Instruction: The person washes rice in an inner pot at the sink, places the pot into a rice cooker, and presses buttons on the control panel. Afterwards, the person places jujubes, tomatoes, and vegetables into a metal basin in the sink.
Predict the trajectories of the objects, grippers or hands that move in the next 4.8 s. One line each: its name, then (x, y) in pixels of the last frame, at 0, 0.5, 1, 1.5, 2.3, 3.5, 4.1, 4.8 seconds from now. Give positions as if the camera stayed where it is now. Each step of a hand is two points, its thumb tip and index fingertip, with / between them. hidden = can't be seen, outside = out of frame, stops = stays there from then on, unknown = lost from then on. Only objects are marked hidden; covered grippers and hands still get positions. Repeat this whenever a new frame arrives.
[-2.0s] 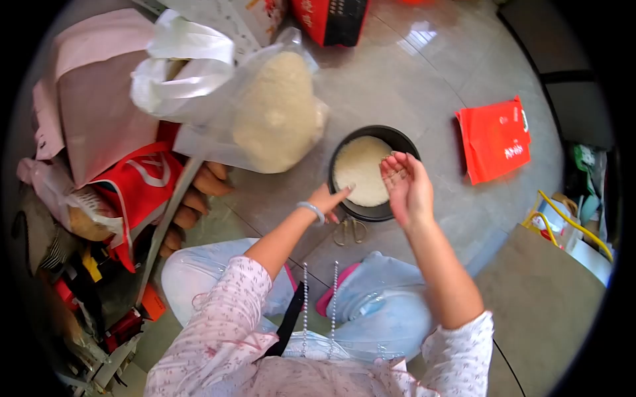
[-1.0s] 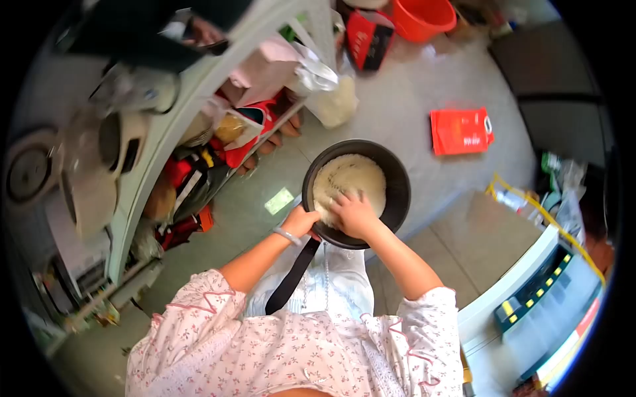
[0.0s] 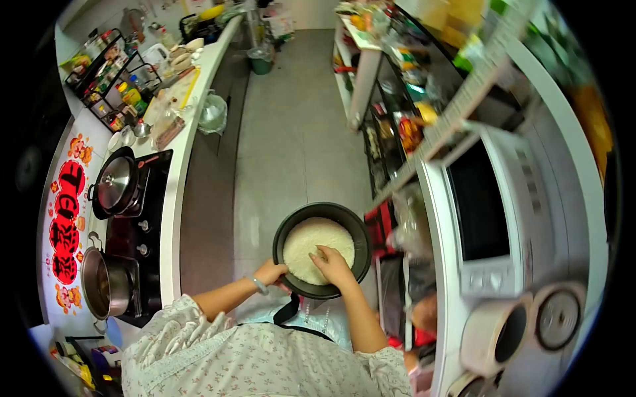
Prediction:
black inner pot with rice: (322, 250) (304, 116) (269, 39) (249, 11) (203, 11) (196, 17) stops
left hand: (280, 255)/(285, 253) (279, 132)/(281, 133) (250, 50)/(253, 52) (240, 19)/(242, 21) (204, 14)/(203, 18) (199, 19)/(198, 24) stops
right hand: (303, 240)/(309, 230) (286, 123)/(283, 115) (259, 38)/(263, 37) (238, 8)/(244, 10) (182, 4)/(189, 3) (188, 32)/(187, 36) (195, 33)/(196, 38) (203, 24)/(199, 29)

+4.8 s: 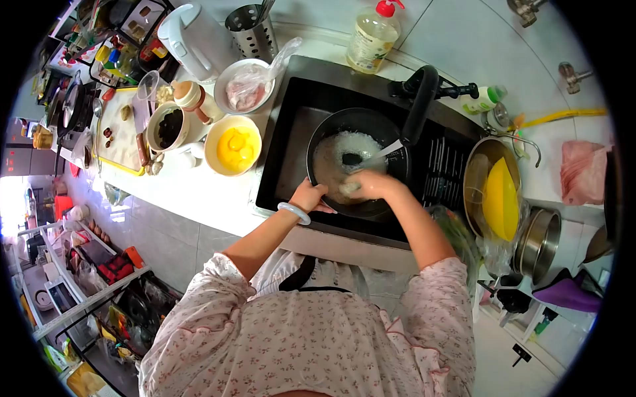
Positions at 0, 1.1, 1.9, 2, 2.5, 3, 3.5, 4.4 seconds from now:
black inner pot with rice: (358, 163) (354, 162) (373, 172) (373, 171) (368, 171) (360, 166) (360, 170) (355, 185)
left hand: (319, 173)/(318, 163) (315, 173)/(315, 162) (331, 180)/(331, 171) (332, 180)/(333, 171) (327, 179)/(328, 171) (320, 175)/(320, 168) (321, 180)/(320, 172) (312, 194)/(312, 186)
right hand: (342, 177)/(336, 162) (348, 156)/(349, 139) (345, 128)/(348, 123) (333, 146)/(335, 135) (348, 129)/(344, 132) (380, 127)/(365, 129) (393, 126)/(357, 133) (357, 157)/(354, 144)

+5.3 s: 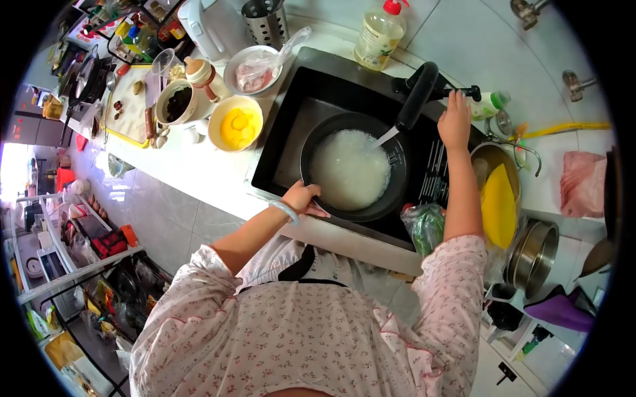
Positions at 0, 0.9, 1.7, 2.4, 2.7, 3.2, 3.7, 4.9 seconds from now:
black inner pot with rice: (355, 167) (334, 202) (337, 206) stops
left hand: (312, 176)/(314, 173) (290, 220)/(295, 212) (296, 221)/(299, 204) (296, 221)/(301, 207) stops
right hand: (441, 93)/(445, 75) (293, 206)/(291, 200) (336, 205)/(343, 180) (339, 192)/(342, 174) (304, 205)/(303, 193) (321, 221)/(321, 200) (336, 202)/(339, 179) (333, 195)/(340, 178)

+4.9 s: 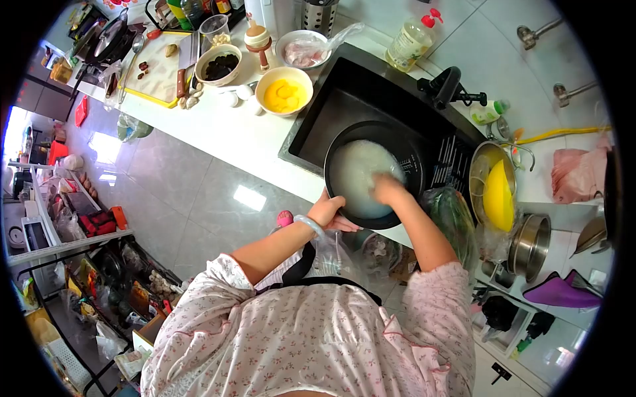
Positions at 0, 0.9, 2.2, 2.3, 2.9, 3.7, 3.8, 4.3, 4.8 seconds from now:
black inner pot with rice: (375, 175) (372, 176) (372, 174) (369, 172) (371, 166) (366, 159) (365, 160) (363, 159) (357, 159)
left hand: (336, 186)/(338, 178) (336, 187)/(335, 176) (331, 185)/(332, 189) (327, 183)/(321, 186) (340, 185)/(331, 167) (344, 169)/(344, 147) (343, 168)/(344, 146) (342, 169)/(347, 144) (335, 166)/(343, 142)
right hand: (360, 173)/(365, 159) (336, 164)/(335, 149) (401, 147)/(407, 127) (401, 150)/(404, 128) (400, 152)/(401, 129) (397, 138)/(388, 134) (395, 137)/(385, 134) (393, 132)/(382, 127) (385, 131)/(375, 126)

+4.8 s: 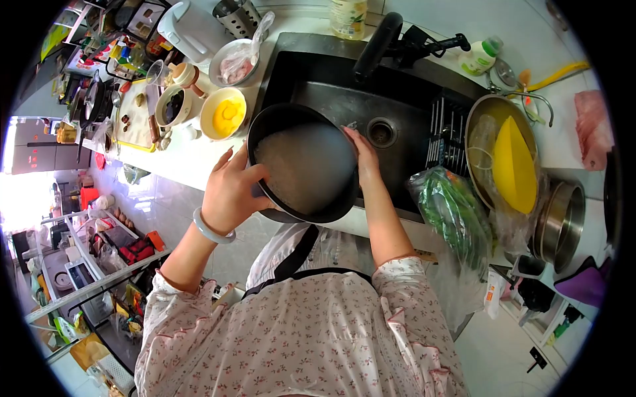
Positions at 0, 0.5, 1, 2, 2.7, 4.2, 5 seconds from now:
black inner pot with rice: (303, 163) (302, 164) (306, 163) (308, 163) (310, 163) (313, 160) (319, 160)
left hand: (258, 186)/(255, 162) (265, 190)/(258, 163) (276, 192)/(268, 163) (283, 192)/(276, 160) (291, 194)/(283, 161) (303, 186)/(291, 154) (306, 185)/(296, 153)
right hand: (348, 116)/(337, 113) (349, 113)/(331, 115) (350, 115)/(328, 115) (358, 109)/(330, 117) (352, 112)/(326, 124) (348, 109)/(310, 124) unknown

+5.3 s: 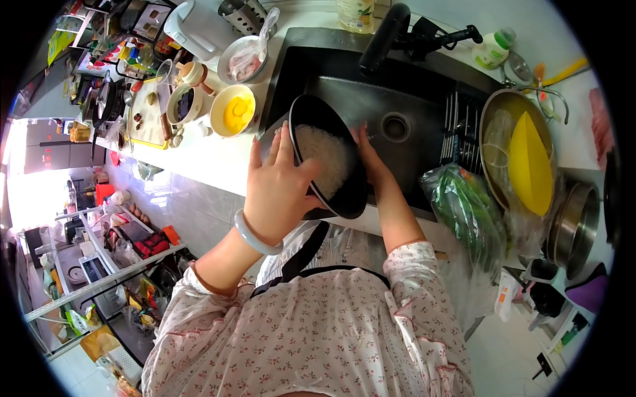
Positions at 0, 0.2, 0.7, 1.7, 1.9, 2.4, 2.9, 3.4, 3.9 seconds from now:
black inner pot with rice: (325, 157) (320, 162) (323, 170) (341, 123) (340, 126) (329, 135) (344, 132) (326, 114) (340, 126)
left hand: (310, 184)/(303, 153) (280, 191)/(274, 163) (274, 185)/(251, 140) (301, 141)/(303, 134) (297, 143)/(299, 136) (284, 151)/(289, 148) (292, 144)/(299, 151) (280, 144)/(259, 113) (294, 150)/(303, 140)
right hand: (357, 106)/(322, 120) (363, 114)/(336, 122) (366, 118)/(360, 119) (455, 15)/(447, 16) (403, 63)/(407, 60) (369, 101)/(369, 92) (386, 101)/(385, 94) (376, 85)/(375, 73) (397, 85)/(390, 76)

